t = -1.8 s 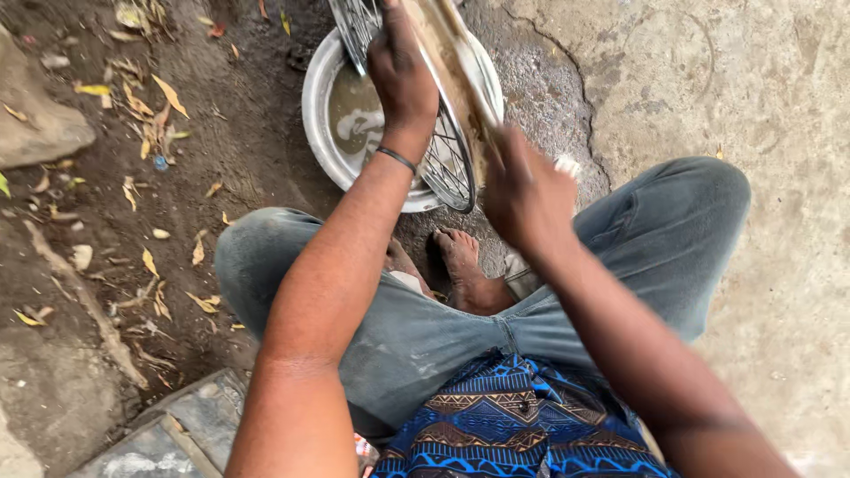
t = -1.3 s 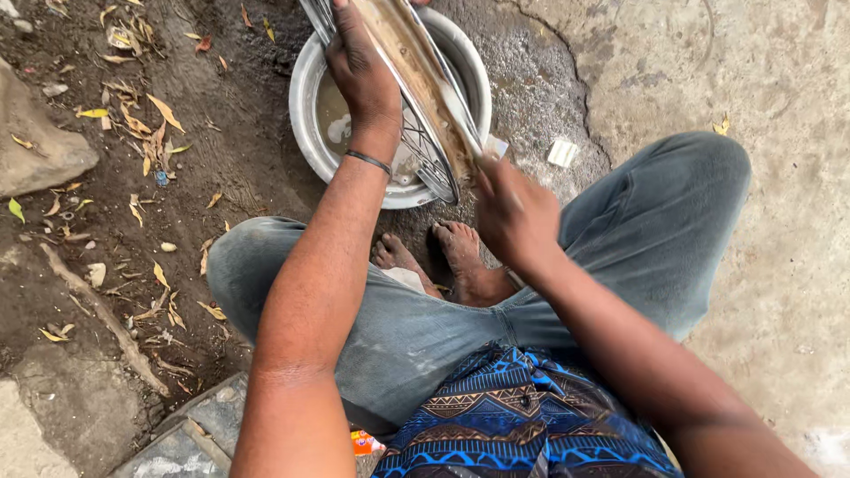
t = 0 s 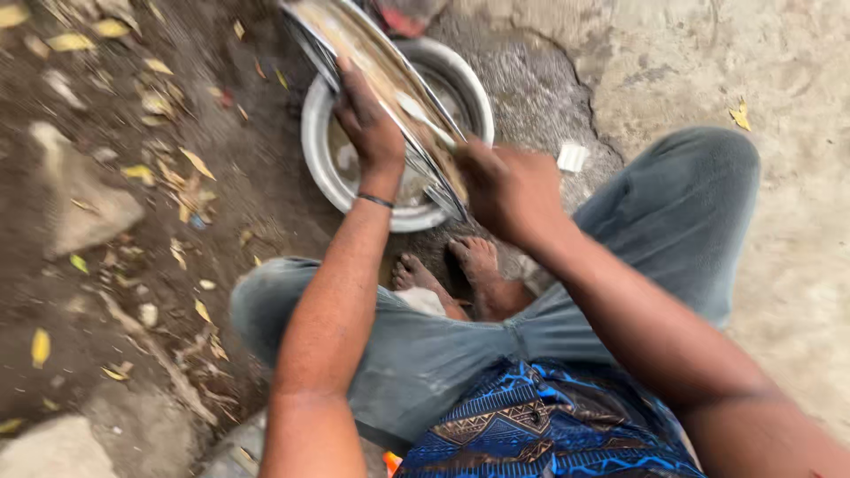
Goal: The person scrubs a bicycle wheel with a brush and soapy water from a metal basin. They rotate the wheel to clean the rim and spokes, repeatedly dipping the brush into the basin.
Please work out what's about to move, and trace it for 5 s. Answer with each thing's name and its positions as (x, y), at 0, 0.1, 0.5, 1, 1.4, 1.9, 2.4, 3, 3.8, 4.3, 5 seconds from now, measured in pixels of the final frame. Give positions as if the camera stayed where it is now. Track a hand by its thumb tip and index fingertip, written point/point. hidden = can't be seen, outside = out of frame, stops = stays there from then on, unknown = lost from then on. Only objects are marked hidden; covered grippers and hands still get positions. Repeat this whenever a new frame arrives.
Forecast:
spoked metal wheel: (388, 96) (383, 104) (396, 88) (393, 92) (383, 88) (405, 105) (399, 106) (394, 98) (401, 97) (407, 96) (412, 104)
green and white toothbrush: (441, 135) (384, 82) (462, 188) (468, 172) (481, 186) (477, 218) (465, 226) (420, 111) (446, 135) (423, 83) (472, 226)
left hand: (355, 72)/(382, 64) (348, 77)/(374, 58) (351, 63)/(377, 64) (366, 61)/(387, 99) (452, 156)/(435, 155) (325, 52)/(348, 36) (313, 34)/(360, 41) (319, 33)/(370, 32) (334, 35)/(378, 45) (335, 35)/(373, 47) (334, 43)/(368, 50)
right hand: (457, 159)/(461, 155) (398, 101)/(404, 90) (456, 188)/(457, 183) (466, 178)/(473, 169) (496, 205)/(497, 195) (476, 216)/(482, 213) (455, 207)/(455, 196) (449, 157)/(458, 157) (464, 166)/(468, 158) (443, 133)/(453, 112) (460, 210)/(462, 198)

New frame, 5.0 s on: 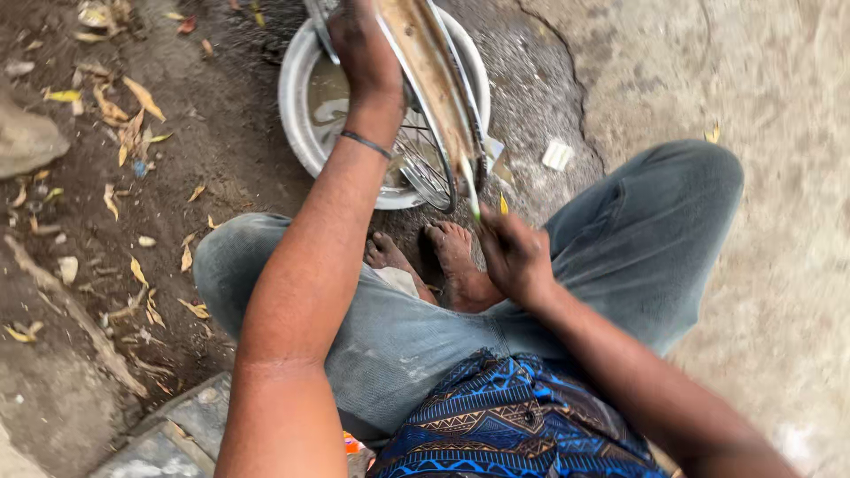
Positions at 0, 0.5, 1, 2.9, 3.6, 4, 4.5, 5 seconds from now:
spoked metal wheel: (421, 73) (397, 77) (410, 94) hidden (416, 78) (412, 82) (414, 82) (407, 88)
green and white toothbrush: (475, 210) (508, 45) hidden (698, 7) (476, 154) (459, 119) (440, 71) (428, 64)
left hand: outside/(380, 6) (299, 10)/(331, 22) (313, 22)/(334, 36) unknown
right hand: (465, 192)/(469, 179) (506, 56)/(515, 53) unknown

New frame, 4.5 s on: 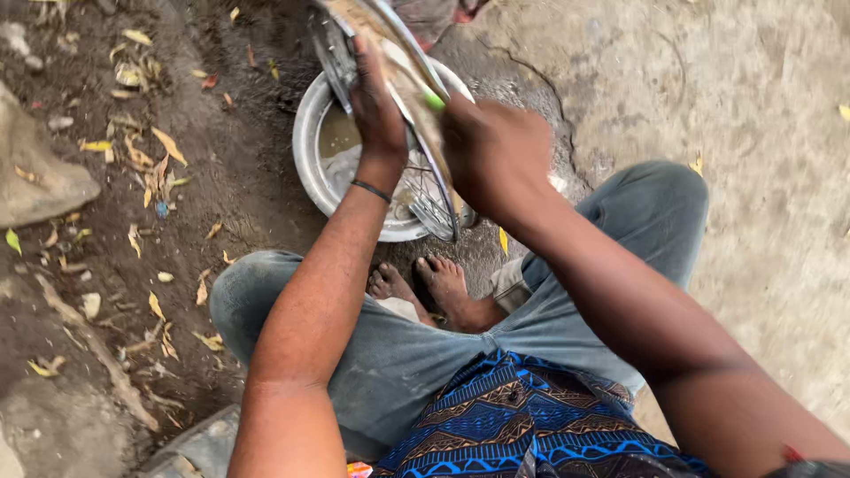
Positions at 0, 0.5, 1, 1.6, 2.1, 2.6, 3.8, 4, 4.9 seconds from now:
green and white toothbrush: (429, 96) (419, 90) (467, 174) (467, 188) (439, 176) (450, 185) (461, 189) (395, 87) (418, 65)
left hand: (359, 55)/(378, 33) (351, 52)/(402, 40) (355, 55)/(403, 44) (348, 51)/(393, 46) (338, 46)/(378, 35) (339, 51)/(364, 30) (337, 62)/(382, 54) (339, 62)/(388, 66) (368, 53)/(400, 54)
right hand: (450, 129)/(462, 136) (447, 140)/(453, 140) (468, 193)/(471, 190) (481, 227)/(488, 225) (462, 222)/(469, 217) (462, 205)/(480, 217) (463, 193)/(478, 201) (430, 129)/(445, 132) (444, 119)/(449, 109)

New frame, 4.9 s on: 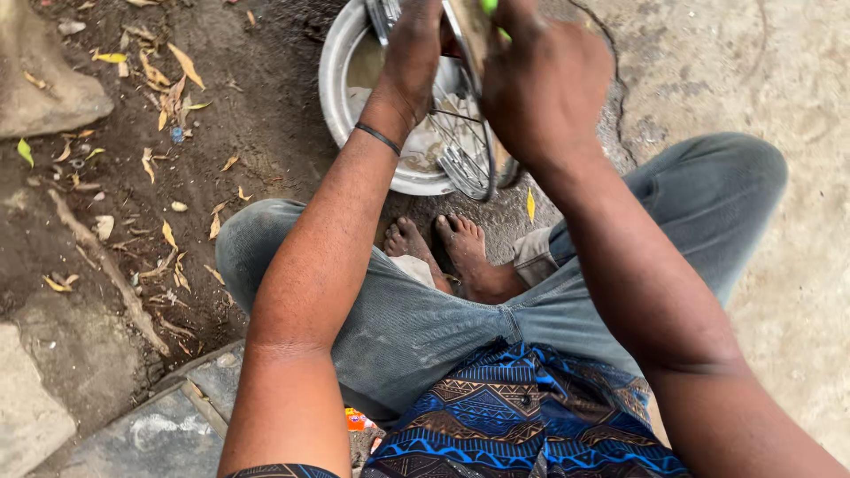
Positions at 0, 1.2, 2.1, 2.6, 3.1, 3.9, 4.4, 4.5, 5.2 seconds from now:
spoked metal wheel: (458, 69) (487, 70) (453, 61) (450, 66) (453, 72) (457, 68) (456, 78) (455, 78) (465, 73)
green and white toothbrush: (489, 8) (525, 233) (484, 109) (481, 126) (491, 147) (472, 43) (473, 21) (518, 134) (509, 87)
left hand: outside (478, 42)/(455, 46) outside (418, 4)/(450, 5) (424, 8)/(448, 13) (421, 16)/(451, 13) (420, 15)/(445, 26) (426, 13)/(449, 12) (433, 11)/(459, 11)
right hand: (506, 74)/(515, 63) (521, 238)/(529, 228) (500, 179)/(504, 169) (490, 161)/(501, 164) (494, 181)/(498, 169) (485, 115)/(497, 110) (487, 100)/(493, 94) (516, 165)/(509, 142) (523, 160)/(524, 151)

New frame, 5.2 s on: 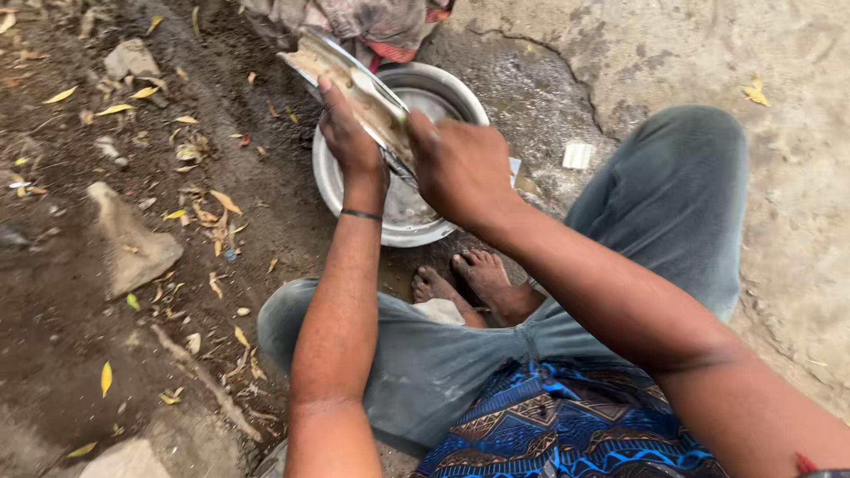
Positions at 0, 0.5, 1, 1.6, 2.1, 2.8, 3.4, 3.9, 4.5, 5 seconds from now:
spoked metal wheel: (379, 117) (373, 118) (374, 123) (355, 121) (364, 114) (367, 107) (374, 102) (378, 102) (397, 108) (354, 114)
green and white toothbrush: (398, 116) (336, 71) (340, 79) (343, 89) (396, 134) (471, 186) (467, 173) (452, 153) (477, 186) (344, 89)
left hand: (324, 87)/(353, 74) (317, 77)/(361, 71) (304, 81)/(355, 92) (296, 85)/(341, 70) (303, 88)/(341, 64) (326, 81)/(355, 85) (327, 81)/(359, 113) (322, 80)/(359, 106) (357, 86)/(359, 104) (412, 152)/(415, 147)
right hand: (443, 165)/(439, 158) (386, 105)/(387, 103) (345, 84)/(351, 81) (367, 111)/(369, 107) (406, 142)/(421, 141) (471, 182)/(488, 180) (455, 164)/(457, 162) (449, 155)/(448, 155) (467, 174)/(463, 169) (386, 116)/(376, 100)

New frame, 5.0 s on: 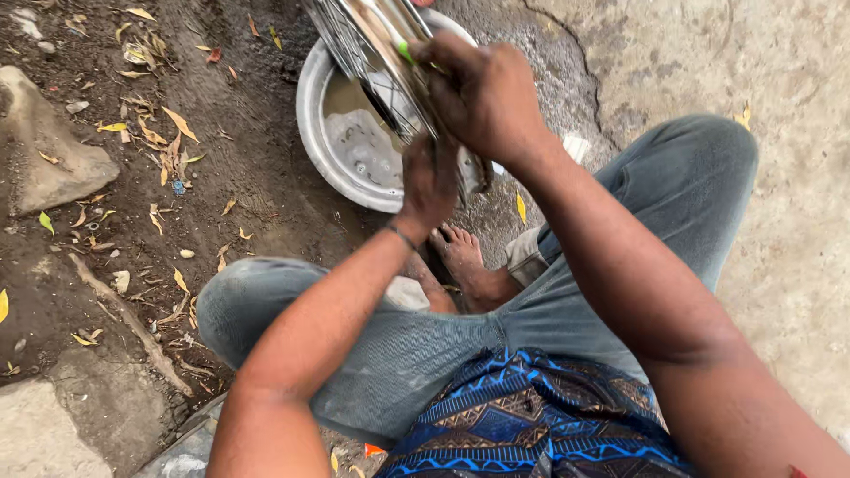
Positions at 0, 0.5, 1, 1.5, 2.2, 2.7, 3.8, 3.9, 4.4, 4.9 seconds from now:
spoked metal wheel: (398, 77) (414, 87) (423, 85) (418, 85) (426, 95) (435, 88) (445, 90) stops
green and white toothbrush: (401, 46) (410, 57) (413, 52) (404, 43) (480, 222) (491, 181) (500, 103) (524, 176) (531, 129) (505, 80)
left hand: (453, 136)/(455, 131) (357, 39)/(390, 12) (354, 38)/(384, 7) (354, 37)/(388, 13) (366, 33)/(397, 4) (372, 22)/outside (378, 10)/(423, 13) (381, 9)/(419, 7) (378, 24)/(425, 28) (383, 22)/(421, 15)
right hand: (439, 90)/(433, 70) (444, 116)/(449, 103) (447, 125)/(452, 120) (430, 106)/(444, 105) (476, 207)/(477, 201) (486, 180)/(484, 180) (523, 144)/(519, 151) (525, 171)/(524, 171) (539, 135)/(548, 149) (526, 107)/(539, 121)

